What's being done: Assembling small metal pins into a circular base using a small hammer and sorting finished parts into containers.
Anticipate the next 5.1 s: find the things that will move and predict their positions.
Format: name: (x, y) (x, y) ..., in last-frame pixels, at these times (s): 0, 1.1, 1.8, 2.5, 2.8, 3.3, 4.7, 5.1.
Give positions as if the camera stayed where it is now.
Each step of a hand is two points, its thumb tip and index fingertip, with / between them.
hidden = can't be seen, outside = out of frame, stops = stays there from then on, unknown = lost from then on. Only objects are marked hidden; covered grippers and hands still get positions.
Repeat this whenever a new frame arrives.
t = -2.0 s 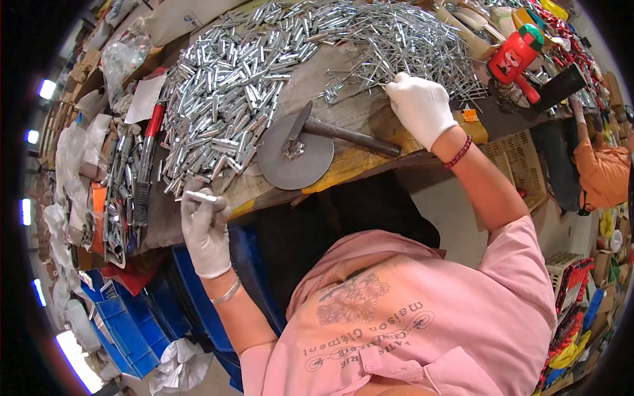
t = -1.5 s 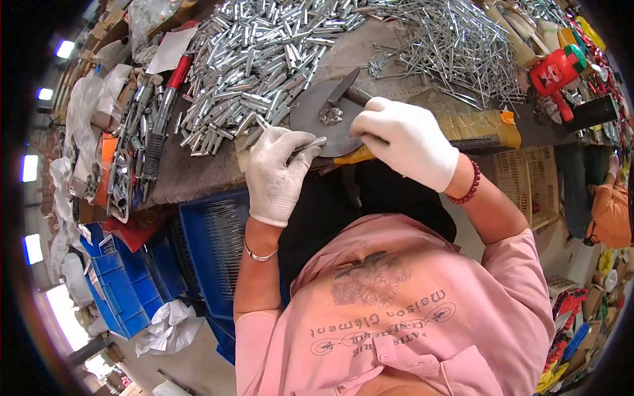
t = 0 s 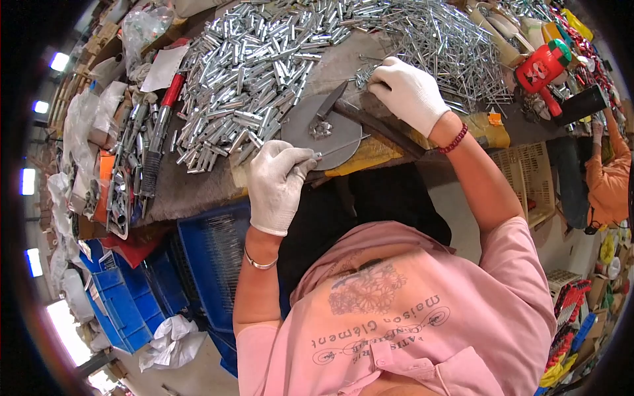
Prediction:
small hammer with dark handle: (367, 121) (367, 121) (367, 121) (367, 121) (370, 122) (366, 117) (374, 110) (374, 110)
right hand: (376, 86)/(380, 83) (326, 151)/(326, 140) (323, 153)/(322, 143) (371, 123)/(368, 117) (378, 108)/(373, 104) (392, 127)/(384, 103) (340, 143)/(319, 126) (322, 149)/(289, 131)

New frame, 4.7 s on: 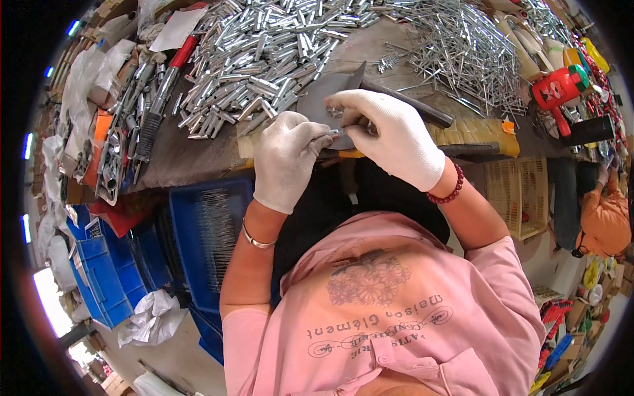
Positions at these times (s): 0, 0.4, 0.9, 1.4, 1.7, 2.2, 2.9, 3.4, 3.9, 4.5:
small hammer with dark handle: (396, 97) (396, 97) (396, 97) (371, 88) (379, 94) (352, 115) (341, 133) (368, 108) (340, 129) (367, 104)
thin metal rod: hidden hidden hidden (359, 126) (360, 127) (357, 121) (352, 114) (357, 127) stops
left hand: (327, 139)/(325, 130) (325, 140)/(324, 130) (311, 142)/(306, 131) (325, 136)/(323, 131) stops
right hand: (357, 126)/(339, 104) (338, 129)/(306, 105) (310, 143)/(295, 120) (378, 102)/(365, 80) (392, 105)/(381, 85) (380, 138)/(355, 112) (382, 154)/(352, 128) (393, 133)/(372, 100) (382, 148)/(352, 122) (378, 119)/(364, 90)

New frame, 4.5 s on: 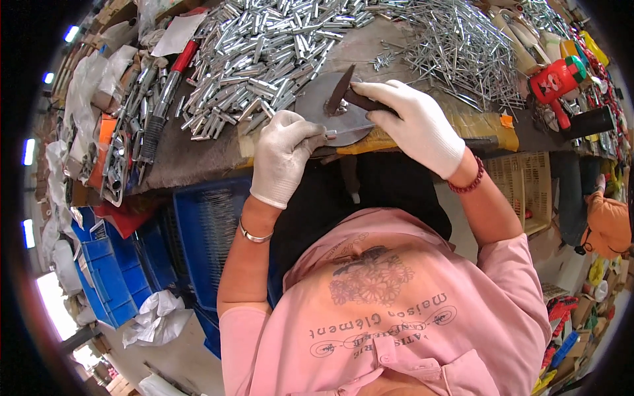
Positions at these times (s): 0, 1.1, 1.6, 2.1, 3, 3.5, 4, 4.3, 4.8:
silver metal sleeve: (326, 135) (276, 158) hidden hidden hidden hidden hidden hidden hidden
thin metal rod: (354, 129) (308, 195) hidden hidden hidden hidden hidden hidden hidden
silver metal sleeve: hidden hidden hidden hidden (282, 122) (324, 131) stops
thin metal rod: hidden hidden hidden hidden hidden (346, 129) (340, 129) (340, 129) (360, 126)
left hand: (321, 138)/(320, 130) (286, 178)/(262, 157) (219, 210)/(209, 212) (208, 204)/(203, 206) (280, 124)/(283, 111) (322, 135)/(318, 127) (319, 135)/(317, 127) (318, 135)/(319, 128) (321, 139)/(320, 131)
right hand: (374, 116)/(360, 88) (364, 165)/(348, 133) (386, 120)/(373, 98) (387, 127)/(372, 108) (406, 83)/(405, 79) (363, 129)/(362, 126) (354, 126)/(355, 123) (349, 126)/(348, 124) (387, 72)/(385, 67)

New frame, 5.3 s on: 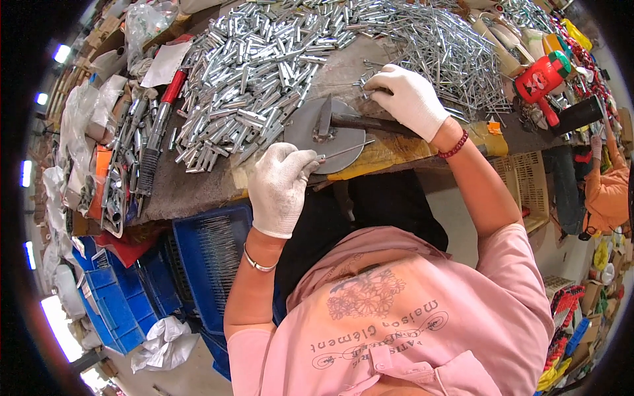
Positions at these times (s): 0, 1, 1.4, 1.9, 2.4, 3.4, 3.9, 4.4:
small hammer with dark handle: (361, 123) (361, 123) (350, 119) (347, 141) (350, 130) stops
silver metal sleeve: (318, 159) (316, 161) (320, 155) (317, 156) (317, 164) (235, 209) hidden hidden
thin metal rod: (350, 149) (349, 148) (349, 147) (343, 157) (338, 167) (271, 229) hidden hidden
left hand: (316, 163)/(312, 157) (315, 164)/(312, 156) (315, 161)/(313, 154) (312, 161)/(311, 152) (309, 166)/(310, 156) (245, 218)/(229, 206) (210, 234)/(203, 237) (177, 231)/(179, 234)
right hand: (377, 92)/(372, 87) (329, 154)/(330, 148) (371, 127)/(363, 110) (384, 160)/(358, 141) (358, 175)/(361, 164) (369, 157)/(353, 128) (367, 161)/(348, 133) (359, 170)/(344, 150)

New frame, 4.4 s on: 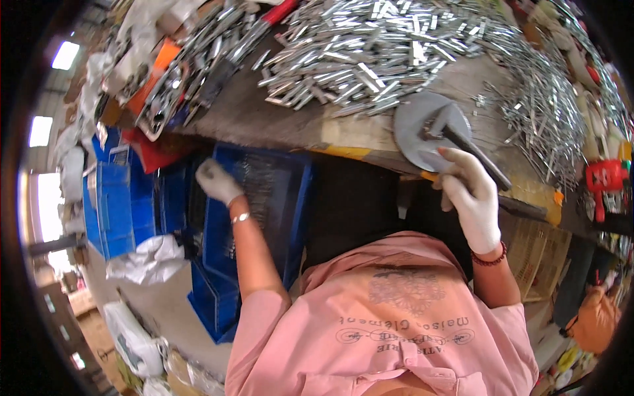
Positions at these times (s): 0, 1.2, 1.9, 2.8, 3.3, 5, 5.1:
small hammer with dark handle: (468, 147) (468, 147) (468, 147) (468, 147) (468, 147) (454, 135) (455, 134)
thin metal rod: hidden (458, 147) (435, 151) (437, 158) (443, 159) (437, 157) (439, 157)
left hand: (210, 158)/(209, 162) (404, 152)/(405, 146) stops
right hand: (446, 179)/(439, 152) (470, 155)/(474, 148) (456, 162)/(456, 156) (459, 146)/(459, 142) (468, 113)/(470, 110) (464, 160)/(462, 135) (461, 164)/(462, 141)

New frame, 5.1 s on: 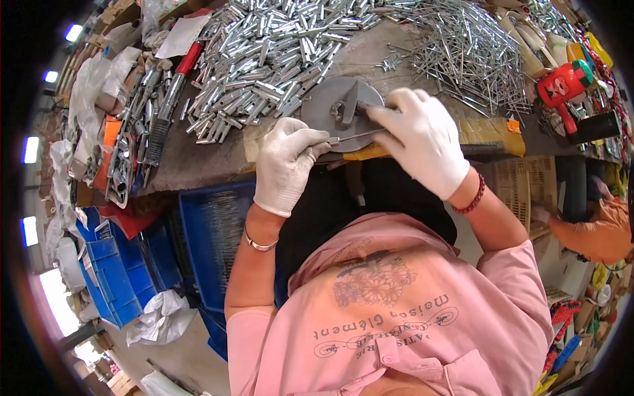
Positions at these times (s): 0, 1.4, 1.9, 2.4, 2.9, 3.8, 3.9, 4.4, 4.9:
silver metal sleeve: hidden hidden hidden hidden (276, 122) (322, 135) (326, 132) (331, 137) (336, 139)
left hand: (326, 146)/(324, 137) (228, 214)/(219, 216) (208, 208)/(204, 216) (277, 127)/(274, 117) (279, 124)/(274, 118) (317, 138)/(315, 131) (322, 138)/(322, 129) (327, 143)/(325, 133) (330, 144)/(327, 138)
right hand: (384, 132)/(373, 111) (391, 131)/(376, 101) (387, 141)/(370, 114) (373, 157)/(365, 148) (430, 83)/(425, 79) (376, 128)/(377, 126) (377, 130)/(378, 128) (373, 133)/(373, 130) (371, 138)/(364, 134)

